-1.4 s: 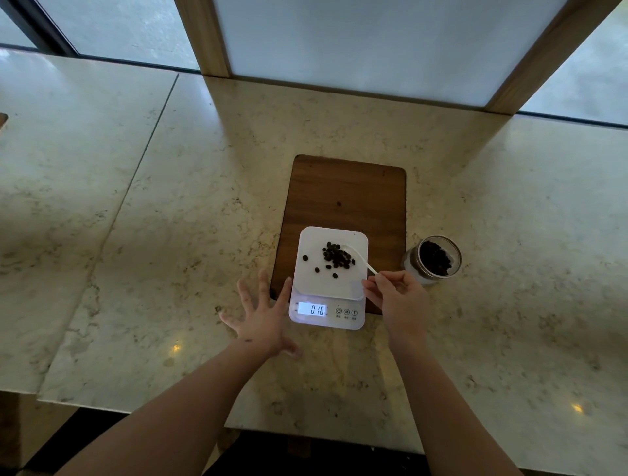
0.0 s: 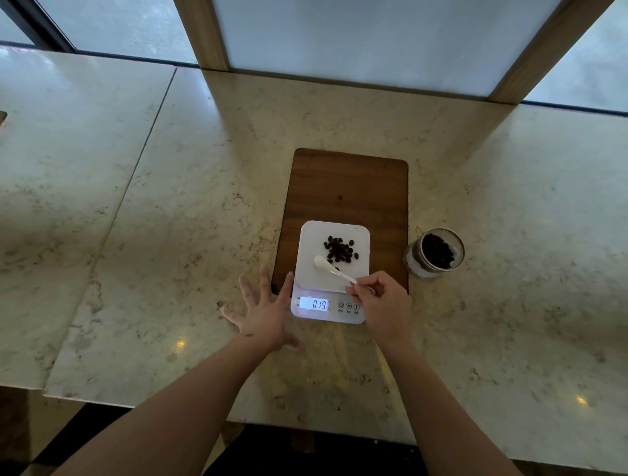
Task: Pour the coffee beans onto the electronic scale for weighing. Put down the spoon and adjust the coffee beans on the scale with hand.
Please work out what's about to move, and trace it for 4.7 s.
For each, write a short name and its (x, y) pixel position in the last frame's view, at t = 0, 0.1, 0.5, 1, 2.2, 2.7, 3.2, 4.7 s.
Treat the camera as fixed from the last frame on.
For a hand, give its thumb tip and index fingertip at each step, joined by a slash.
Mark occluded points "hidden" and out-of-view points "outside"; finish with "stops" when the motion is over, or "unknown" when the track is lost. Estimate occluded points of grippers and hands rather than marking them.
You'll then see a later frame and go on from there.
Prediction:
small white spoon: (339, 273) (340, 274) (359, 275) (364, 266) (424, 310) (435, 316) (432, 313) (430, 316)
right hand: (357, 286)/(358, 287) (359, 285)/(359, 287) (383, 291)/(381, 290) (390, 278)/(386, 278) (424, 321)/(409, 326) (434, 326)/(430, 330) (436, 322)/(431, 330) (366, 264)/(370, 261)

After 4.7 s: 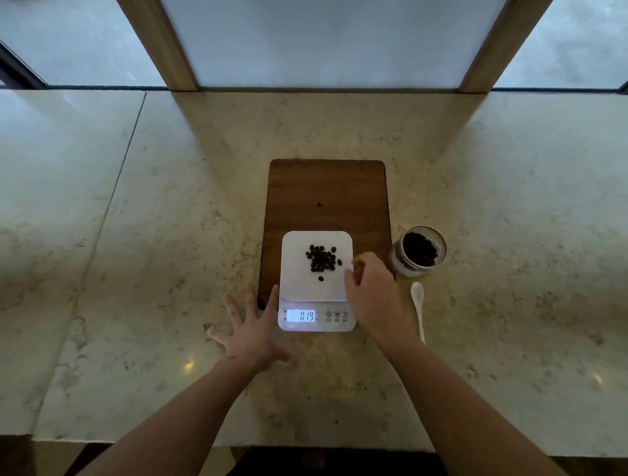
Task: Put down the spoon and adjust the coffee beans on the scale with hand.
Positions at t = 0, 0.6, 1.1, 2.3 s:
right hand: (349, 269)/(352, 266) (319, 204)/(324, 201) (314, 202)/(317, 204) (335, 302)/(333, 301)

